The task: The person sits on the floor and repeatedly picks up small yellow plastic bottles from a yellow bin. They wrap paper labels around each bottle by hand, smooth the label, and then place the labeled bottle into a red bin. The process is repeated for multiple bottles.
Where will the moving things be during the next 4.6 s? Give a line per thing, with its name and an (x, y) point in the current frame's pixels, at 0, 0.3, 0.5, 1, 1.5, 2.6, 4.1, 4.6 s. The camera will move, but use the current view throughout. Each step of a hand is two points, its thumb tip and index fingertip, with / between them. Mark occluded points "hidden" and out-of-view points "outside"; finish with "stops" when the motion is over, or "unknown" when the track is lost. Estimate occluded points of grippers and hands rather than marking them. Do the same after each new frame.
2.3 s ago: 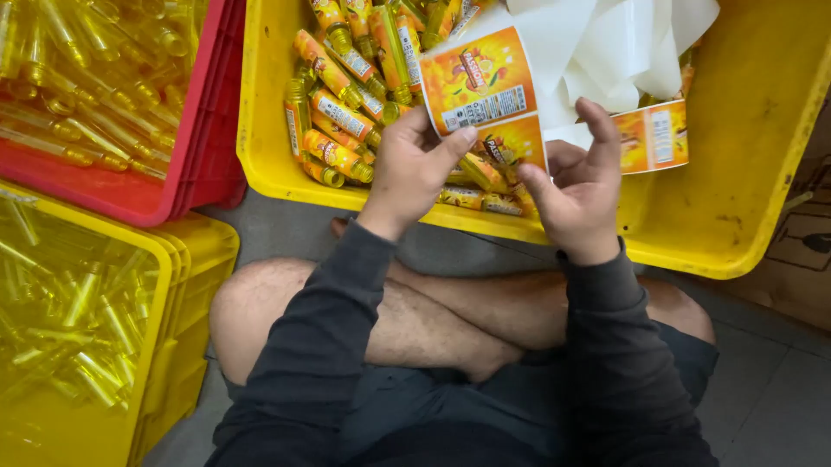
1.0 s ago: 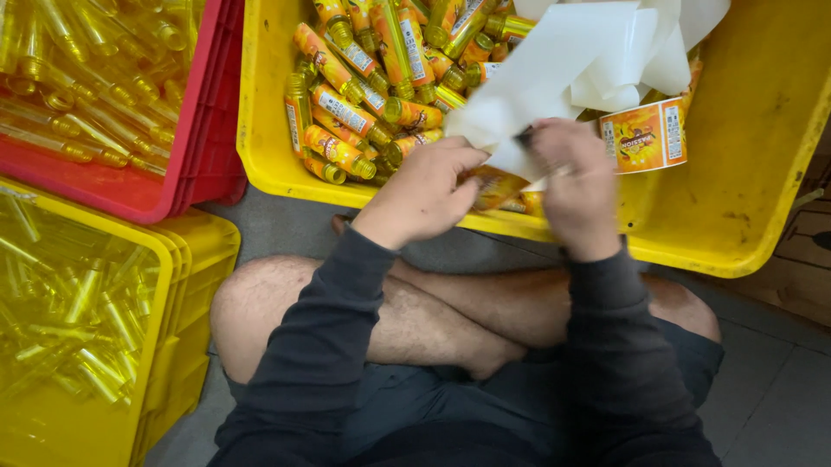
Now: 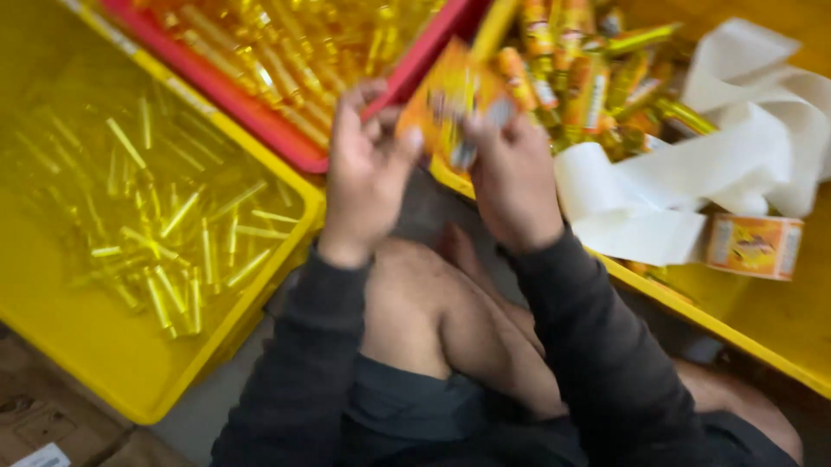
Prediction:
orange sticker label: (452, 104) (398, 31) (424, 40) (721, 208) (748, 245) (743, 247) (755, 239) (748, 238)
small yellow plastic bottle: hidden hidden hidden (611, 74) (707, 208) (739, 213) stops
left hand: (416, 140)/(384, 84) (343, 45)/(340, 4) (351, 33)/(363, 8) (598, 125)/(610, 89) (713, 204)/(721, 189) (728, 199)/(750, 192) (759, 254)/(755, 200) (750, 278)/(759, 199)
right hand: (472, 125)/(453, 108) (419, 36)/(409, 30) (442, 49)/(432, 41) (716, 223)/(726, 193) (758, 246)/(759, 246) (749, 245)/(749, 242) (753, 238)/(759, 224) (769, 232)/(795, 210)

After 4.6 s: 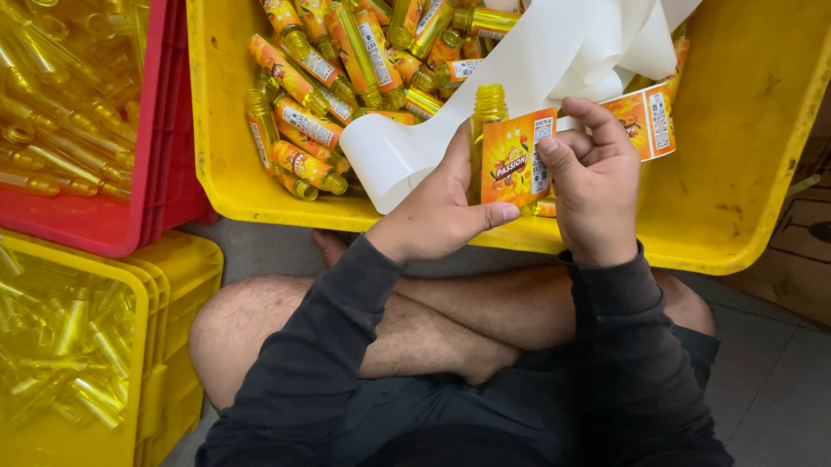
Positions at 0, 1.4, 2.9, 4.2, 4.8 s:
orange sticker label: (518, 158) (521, 159) (479, 141) (328, 104) (328, 104)
small yellow plastic bottle: (490, 143) (515, 147) (468, 135) (324, 100) (324, 100)
orange sticker label: hidden hidden hidden (497, 139) (493, 119)
left hand: (516, 211)/(506, 112) (512, 195)/(514, 147) (468, 147)/(455, 113) (483, 167)/(481, 136) (457, 164)/(434, 79)
right hand: (545, 139)/(567, 102) (543, 141)/(576, 106) (522, 162)/(526, 117) (529, 134)/(616, 93) (478, 163)/(474, 141)

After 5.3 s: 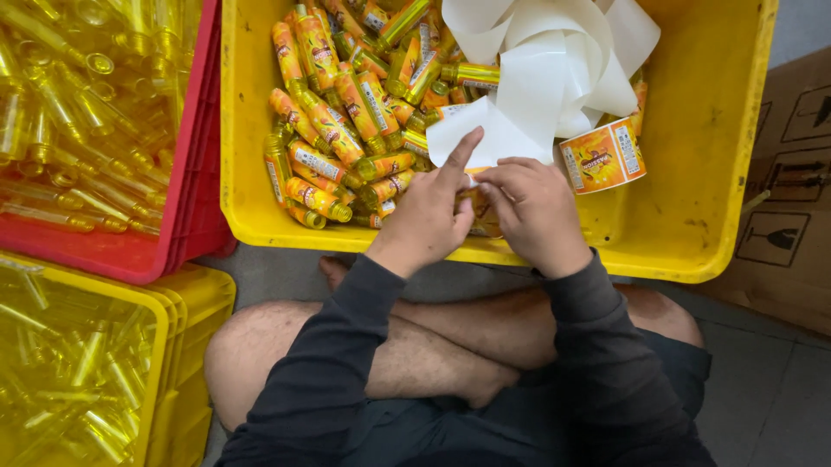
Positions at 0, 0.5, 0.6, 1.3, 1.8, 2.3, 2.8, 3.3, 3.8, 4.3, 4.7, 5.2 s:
white backing strip with orange labels: (535, 91) (536, 74) (556, 85) stops
orange sticker label: (480, 188) (562, 171) (402, 207) (49, 217) (85, 221) (356, 211) (589, 184) (546, 183) (540, 189) stops
small yellow plastic bottle: hidden hidden hidden hidden hidden (162, 204) (476, 160) (485, 169) (496, 163) stops
left hand: (462, 203)/(474, 125) (415, 183)/(390, 116) (383, 238)/(344, 158) (135, 251)/(131, 222) (155, 227)/(150, 222) (177, 214)/(166, 171) (477, 182)/(467, 139) (470, 165)/(500, 151) (482, 162)/(503, 132) (485, 162)/(507, 130) (482, 166)/(508, 135) (481, 168)/(512, 140)
right hand: (483, 181)/(476, 181) (542, 216)/(606, 186) (422, 254)/(468, 203) (52, 217)/(67, 214) (92, 222)/(102, 219) (364, 216)/(368, 203) (598, 185)/(604, 158) (552, 176)/(550, 173) (543, 182)/(544, 177) stops

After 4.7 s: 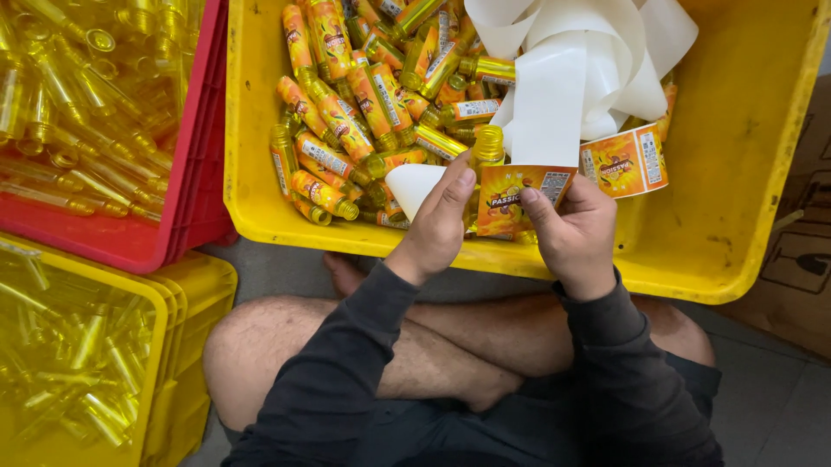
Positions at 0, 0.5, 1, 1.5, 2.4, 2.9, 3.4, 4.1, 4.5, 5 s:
orange sticker label: (523, 198) (520, 199) (519, 199) (516, 198) (506, 212) (511, 203) (509, 219) (499, 199) (466, 169) (303, 51)
small yellow plastic bottle: (486, 175) (485, 176) (486, 176) (486, 182) (484, 201) (497, 193) (504, 211) (489, 192) (446, 176) (311, 49)
left hand: (466, 174)/(497, 140) (465, 176)/(501, 146) (469, 178)/(500, 146) (501, 207)/(514, 156) (456, 182)/(518, 176) (518, 243)/(522, 167) (515, 259)/(523, 201) (522, 215)/(518, 169) (475, 195)/(464, 184) (445, 217)/(424, 155)
right hand: (527, 193)/(530, 187) (525, 192)/(527, 189) (524, 192)/(525, 188) (536, 188)/(528, 204) (545, 190)/(527, 219) (556, 175)/(541, 198) (547, 183)/(536, 209) (507, 208)/(520, 178) (508, 196)/(514, 174) (524, 186)/(526, 186)

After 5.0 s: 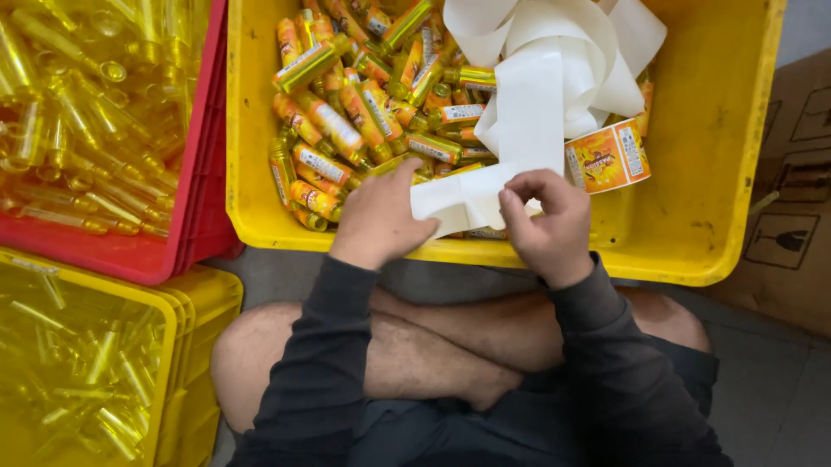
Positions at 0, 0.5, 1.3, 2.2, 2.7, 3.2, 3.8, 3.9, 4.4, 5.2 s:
white backing strip with orange labels: (535, 97) (513, 103) (526, 84) (524, 90) (542, 100) (582, 65) stops
orange sticker label: hidden hidden (496, 170) (480, 186) (490, 215) (429, 212) (124, 182) (58, 177) (50, 165) (504, 203)
small yellow plastic bottle: hidden hidden hidden hidden hidden hidden hidden hidden (73, 148) (373, 211)
left hand: (437, 224)/(415, 167) (425, 199)/(379, 100) (475, 197)/(473, 194) (475, 227)/(492, 211) (469, 217)/(478, 178) (395, 231)/(360, 168) (55, 253)/(27, 224) (31, 229)/(16, 210) (77, 153)/(67, 152) (324, 154)/(345, 140)
right hand: (507, 190)/(509, 190) (498, 204)/(486, 186) (481, 204)/(511, 169) (488, 212)/(491, 197) (695, 123)/(677, 148) (444, 259)/(482, 216) (155, 196)/(166, 203) (82, 190)/(71, 174) (65, 172)/(61, 165) (524, 217)/(505, 194)

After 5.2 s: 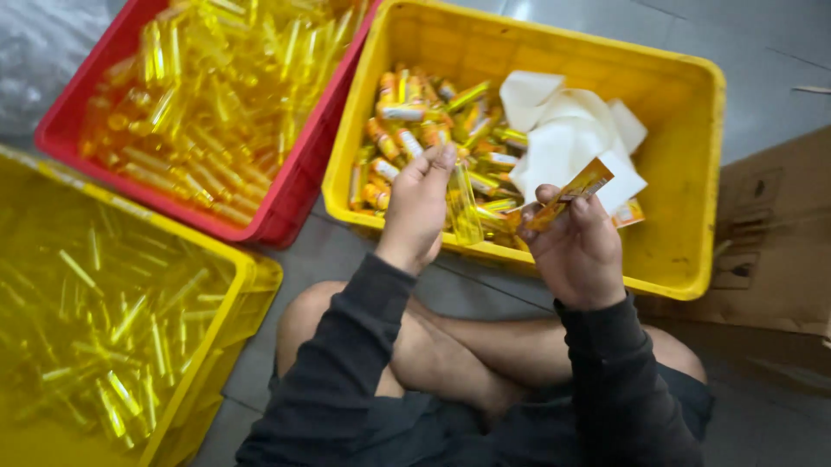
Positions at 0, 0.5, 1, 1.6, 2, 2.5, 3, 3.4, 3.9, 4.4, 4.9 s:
orange sticker label: (567, 195) (600, 189) (594, 203) (576, 214) (585, 204) (577, 205) stops
small yellow plastic bottle: (461, 201) (519, 201) (523, 190) (536, 182) (539, 186) (550, 176) (557, 172) (555, 181) stops
left hand: (442, 151)/(452, 149) (534, 202)/(511, 164) (526, 191)/(521, 165) (533, 186)/(539, 167) (528, 177)/(541, 167) (540, 171)/(551, 161) (553, 166)/(562, 155) (544, 178)/(561, 165) (551, 177)/(567, 163) (556, 183)/(569, 163) (557, 188)/(566, 165)
right hand: (581, 204)/(568, 189) (608, 190)/(600, 178) (609, 205)/(600, 193) (580, 216)/(578, 205) (586, 203)/(584, 198) (581, 204)/(580, 199) (576, 206)/(575, 199) (576, 207)/(572, 201) stops

